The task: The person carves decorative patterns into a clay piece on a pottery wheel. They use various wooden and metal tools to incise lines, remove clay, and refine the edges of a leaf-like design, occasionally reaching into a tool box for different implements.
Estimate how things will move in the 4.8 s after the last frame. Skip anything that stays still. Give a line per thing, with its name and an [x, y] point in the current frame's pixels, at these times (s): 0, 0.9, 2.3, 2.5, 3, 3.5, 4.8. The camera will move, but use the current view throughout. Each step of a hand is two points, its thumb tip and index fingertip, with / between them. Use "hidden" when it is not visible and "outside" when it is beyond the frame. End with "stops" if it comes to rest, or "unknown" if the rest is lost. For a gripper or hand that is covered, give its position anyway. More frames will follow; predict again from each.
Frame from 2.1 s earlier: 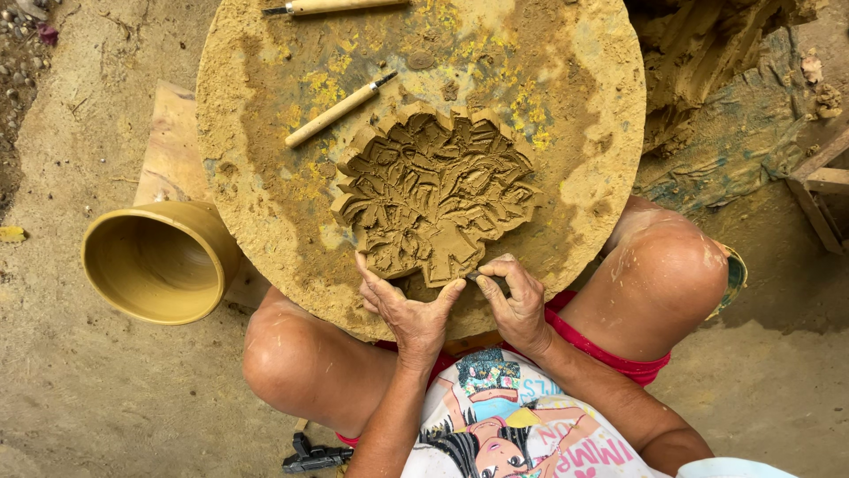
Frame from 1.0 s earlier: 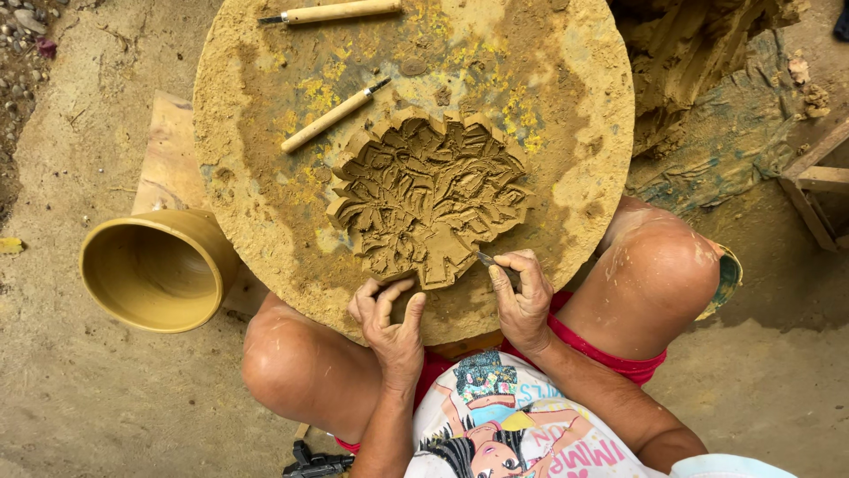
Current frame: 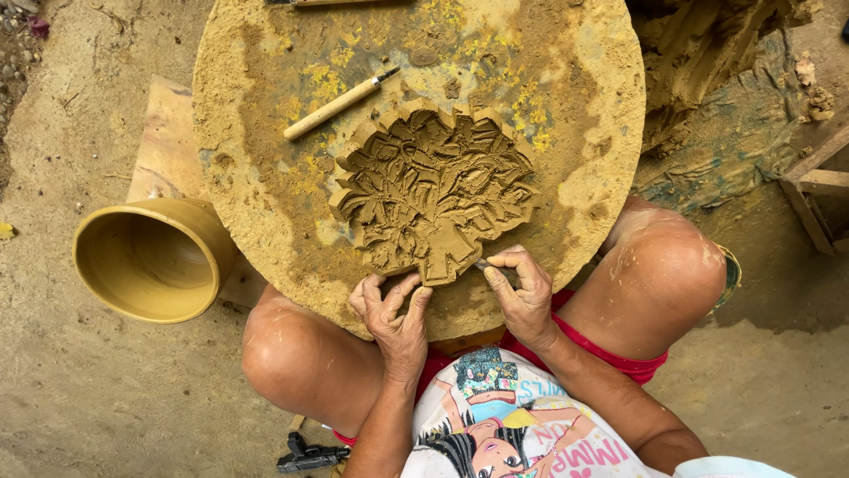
small metal carving blade: [483, 266] [477, 272] [483, 283] [491, 284] [487, 277] [488, 271] [483, 298]
left hand: [433, 292]/[418, 278] [435, 291]/[420, 278] [423, 293]/[422, 287] [446, 292]/[431, 279] [461, 298]/[441, 269] [466, 304]/[446, 272] [466, 310]/[458, 297]
right hand: [486, 269]/[491, 264] [480, 274]/[488, 267] [495, 291]/[499, 289] [494, 286]/[502, 282] [494, 283]/[497, 275] [494, 277]/[498, 271] [492, 295]/[502, 289]

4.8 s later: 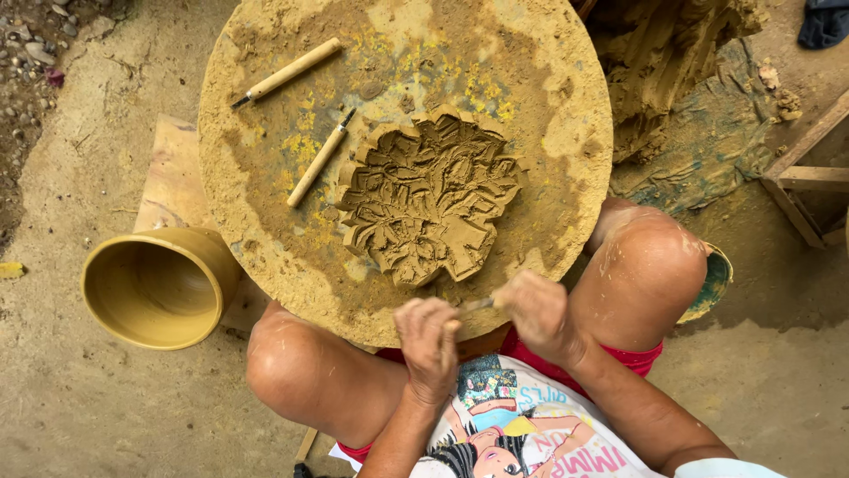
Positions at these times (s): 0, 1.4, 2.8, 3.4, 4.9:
small metal carving blade: [480, 304] [488, 263] [496, 227] [503, 247] [510, 290]
round pottery wheel: [406, 151] [406, 151] [406, 151] [406, 151] [451, 150]
carved tree-shaped clay piece: [428, 199] [428, 199] [428, 199] [428, 199] [452, 200]
left hand: [465, 317]/[457, 306] [465, 310]/[449, 282] [448, 281]/[443, 281] [445, 278]/[443, 283] [421, 292]/[398, 276]
right hand: [489, 300]/[497, 294] [496, 262]/[497, 257] [502, 232]/[506, 224] [492, 261]/[493, 226] [510, 297]/[509, 281]

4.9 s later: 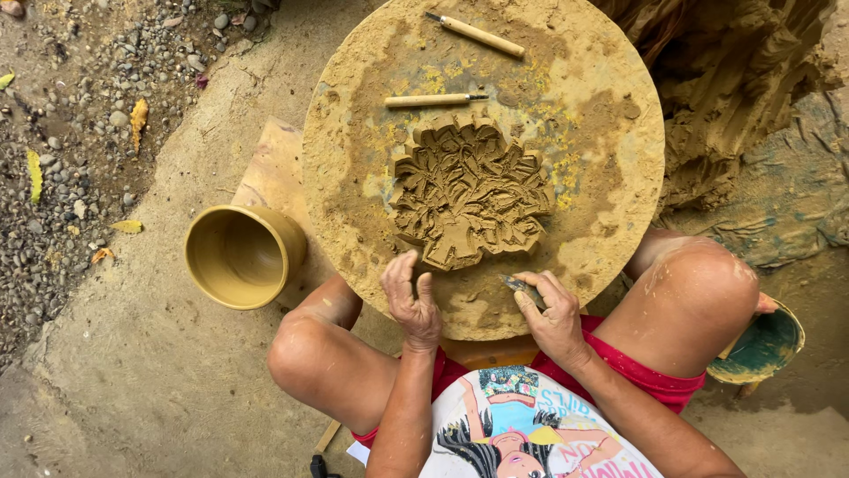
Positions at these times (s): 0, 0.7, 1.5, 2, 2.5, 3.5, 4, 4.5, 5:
small metal carving blade: [519, 285] [519, 290] [517, 290] [522, 290] [498, 259] [528, 143] [458, 187] [531, 76] [538, 113]
round pottery wheel: [483, 159] [490, 160] [490, 160] [490, 160] [490, 160] [490, 160] [490, 160] [456, 169] [440, 158]
carved tree-shaped clay piece: [471, 194] [472, 198] [472, 198] [472, 198] [472, 198] [472, 198] [472, 198] [449, 207] [438, 195]
left hand: [434, 272]/[416, 255] [439, 265]/[424, 246] [441, 268]/[422, 253] [407, 280]/[414, 283] [450, 273]/[410, 254] [317, 220]/[314, 219] [383, 236]/[381, 243] [357, 228]/[364, 200] [335, 228]/[342, 184]
right hand: [518, 293]/[518, 276] [515, 295]/[516, 280] [516, 296]/[517, 279] [521, 299]/[515, 277] [511, 269]/[506, 259] [544, 161]/[536, 146] [471, 183]/[459, 178] [531, 88]/[529, 71] [553, 121]/[545, 115]

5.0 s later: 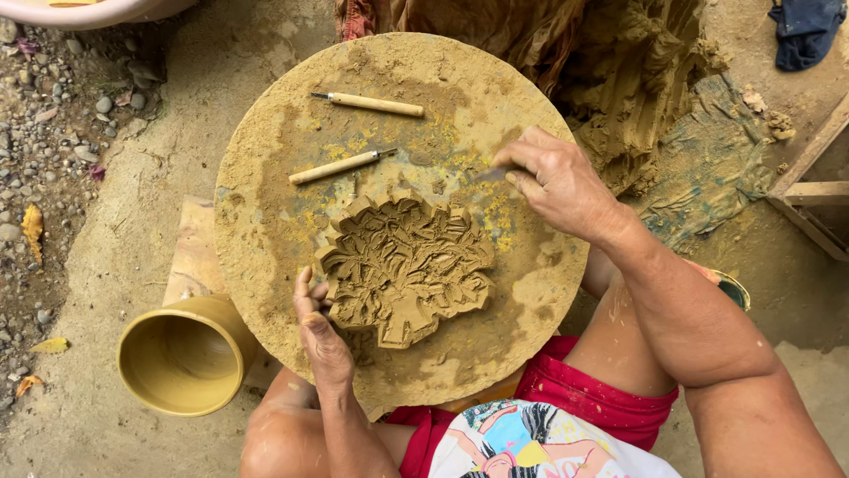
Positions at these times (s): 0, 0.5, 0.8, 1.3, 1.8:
small metal carving blade: [491, 174] [502, 192] [512, 164] [493, 177] [501, 189]
round pottery wheel: [402, 223] [406, 215] [407, 209] [412, 202] [418, 217]
carved tree-shaped clay piece: [407, 266] [409, 260] [406, 257] [408, 244] [408, 257]
left hand: [305, 325]/[306, 269] [263, 316]/[266, 321] [267, 316]/[267, 313] [295, 324]/[243, 311] [253, 380]/[251, 385]
right hand: [507, 180]/[498, 174] [513, 197]/[506, 181] [520, 176]/[515, 158] [517, 189]/[490, 166] [530, 181]/[507, 154]

